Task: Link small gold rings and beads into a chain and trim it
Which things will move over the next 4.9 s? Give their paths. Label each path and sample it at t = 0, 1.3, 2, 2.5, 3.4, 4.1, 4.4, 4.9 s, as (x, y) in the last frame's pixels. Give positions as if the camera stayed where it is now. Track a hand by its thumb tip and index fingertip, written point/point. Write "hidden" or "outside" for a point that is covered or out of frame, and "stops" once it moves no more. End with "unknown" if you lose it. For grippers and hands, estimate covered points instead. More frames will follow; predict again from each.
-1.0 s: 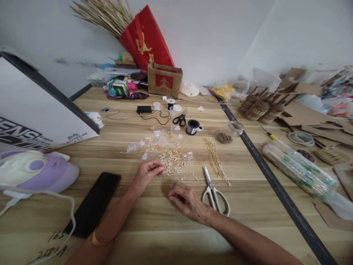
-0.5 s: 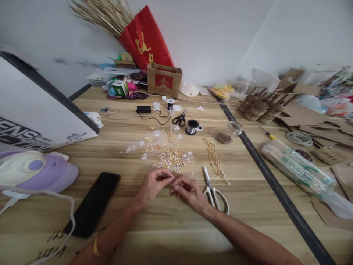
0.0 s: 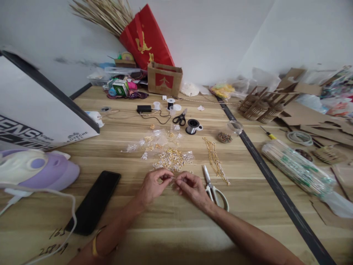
thin beaded gold chain strand: (180, 175) (179, 179) (181, 178) (181, 177) (176, 180) (174, 182) (174, 183) (173, 185)
left hand: (170, 178)/(174, 179) (157, 196)/(159, 202) (162, 192)/(163, 198) (166, 187)/(168, 192) (169, 185)/(170, 189) stops
right hand: (177, 182)/(177, 184) (170, 192)/(168, 195) (170, 206)/(165, 206) (171, 205)/(167, 207) (179, 179)/(179, 181) (176, 182)/(176, 180) (177, 184)/(175, 184) (177, 186)/(176, 189)

